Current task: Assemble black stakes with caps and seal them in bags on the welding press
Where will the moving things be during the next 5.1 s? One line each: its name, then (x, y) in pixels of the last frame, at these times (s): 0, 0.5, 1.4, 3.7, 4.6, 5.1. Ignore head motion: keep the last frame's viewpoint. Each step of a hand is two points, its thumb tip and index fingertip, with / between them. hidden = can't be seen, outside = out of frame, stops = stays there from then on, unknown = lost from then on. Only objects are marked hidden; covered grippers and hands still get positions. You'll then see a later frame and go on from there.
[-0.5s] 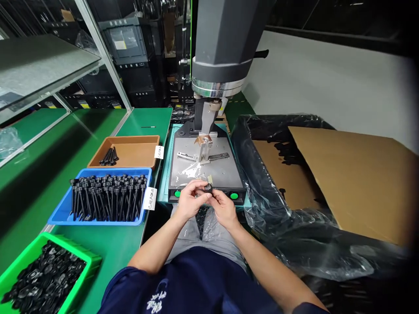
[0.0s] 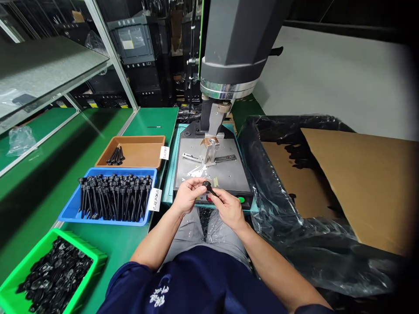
black stake with cap: (212, 192) (212, 192) (222, 167) (209, 150) stops
clear plastic bag: (202, 172) (202, 172) (202, 172) (208, 173) (220, 164) (213, 149)
left hand: (207, 188)/(205, 181) (205, 184)/(205, 180) (220, 156)/(216, 154) (182, 169)/(182, 169) (198, 163)/(199, 163) (192, 141)/(189, 140)
right hand: (211, 196)/(208, 191) (212, 194)/(208, 189) (223, 171)/(222, 162) (233, 167)/(237, 168) (241, 156)/(244, 146) (232, 138)/(237, 133)

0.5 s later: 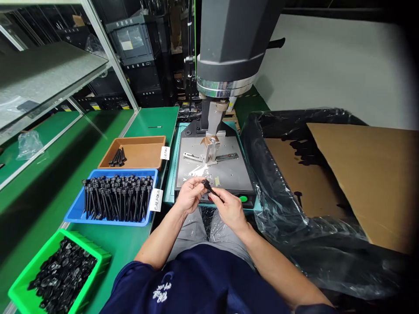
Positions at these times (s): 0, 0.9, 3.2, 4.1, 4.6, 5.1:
black stake with cap: (212, 192) (224, 166) (210, 149) stops
clear plastic bag: (203, 171) (203, 171) (209, 172) (220, 163) (213, 148) (208, 147)
left hand: (204, 184)/(204, 180) (219, 156)/(216, 154) (183, 169)/(182, 169) (198, 163)/(199, 163) (191, 141)/(189, 140) (191, 131)/(185, 133)
right hand: (212, 195)/(208, 190) (223, 171)/(222, 162) (234, 166)/(239, 167) (241, 155)/(244, 145) (232, 137)/(238, 131) (226, 134)/(232, 132)

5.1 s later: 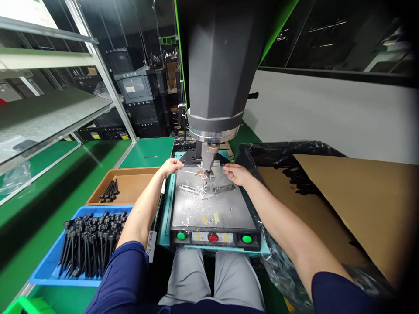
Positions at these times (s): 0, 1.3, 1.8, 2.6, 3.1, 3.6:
clear plastic bag: (204, 181) (208, 207) (205, 207) (201, 189) (209, 178) (211, 177)
right hand: (221, 167)/(226, 165) (241, 198)/(243, 196) (229, 184)/(233, 179) (213, 156)/(218, 157) (216, 155)/(220, 154) (229, 152)/(232, 153)

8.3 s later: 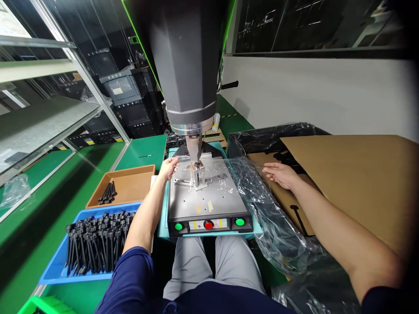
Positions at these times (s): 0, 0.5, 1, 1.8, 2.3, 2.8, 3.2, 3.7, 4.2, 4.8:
black stake with cap: (198, 174) (198, 174) (198, 174) (198, 174) (198, 174) (198, 174) (198, 174) (198, 174) (203, 168) (205, 189)
left hand: (179, 157)/(178, 160) (178, 160)/(176, 163) (165, 189)/(162, 186) (178, 225)/(170, 216) (175, 222)/(171, 216) (182, 190)/(179, 188) (183, 179)/(180, 180) (177, 178)/(175, 177) (179, 176)/(175, 169) (180, 176)/(176, 170)

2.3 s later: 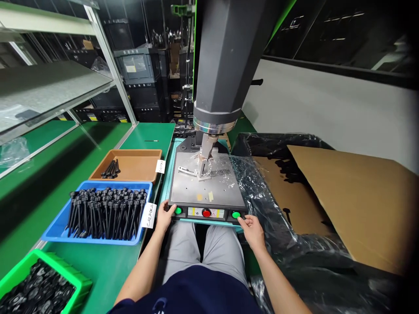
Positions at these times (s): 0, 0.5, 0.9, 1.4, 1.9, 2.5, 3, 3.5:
black stake with cap: (203, 167) (203, 167) (203, 167) (203, 167) (209, 159) (208, 180) (211, 196) (168, 208)
left hand: (175, 204)/(171, 199) (187, 176)/(184, 174) (190, 166)/(186, 167) (186, 163)/(183, 162) (189, 162)/(184, 155) (189, 162)/(184, 156) (187, 187)/(185, 181) (165, 226)/(166, 224)
right hand: (238, 216)/(245, 217) (229, 194)/(230, 191) (234, 180)/(236, 182) (251, 179)/(249, 176) (206, 159)/(208, 154) (207, 167)/(211, 167) (202, 201)/(205, 192) (204, 211)/(204, 200)

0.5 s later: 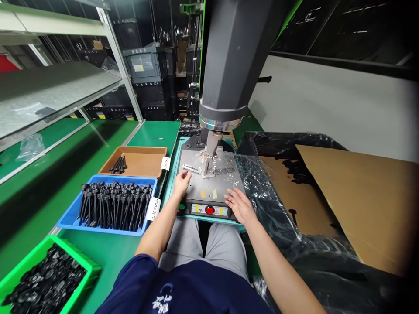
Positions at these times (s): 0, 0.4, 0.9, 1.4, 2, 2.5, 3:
black stake with cap: (208, 165) (208, 165) (208, 165) (214, 157) (212, 177) (214, 193) (172, 203)
left hand: (192, 173)/(188, 171) (194, 163)/(190, 164) (191, 160)/(188, 159) (193, 159)/(189, 153) (193, 159)/(189, 153) (191, 183)/(189, 177) (170, 218)/(170, 217)
right hand: (233, 192)/(234, 189) (238, 178)/(241, 180) (255, 177)/(254, 174) (211, 156)/(213, 152) (211, 164)/(215, 165) (206, 197)/(209, 188) (208, 206)/(208, 196)

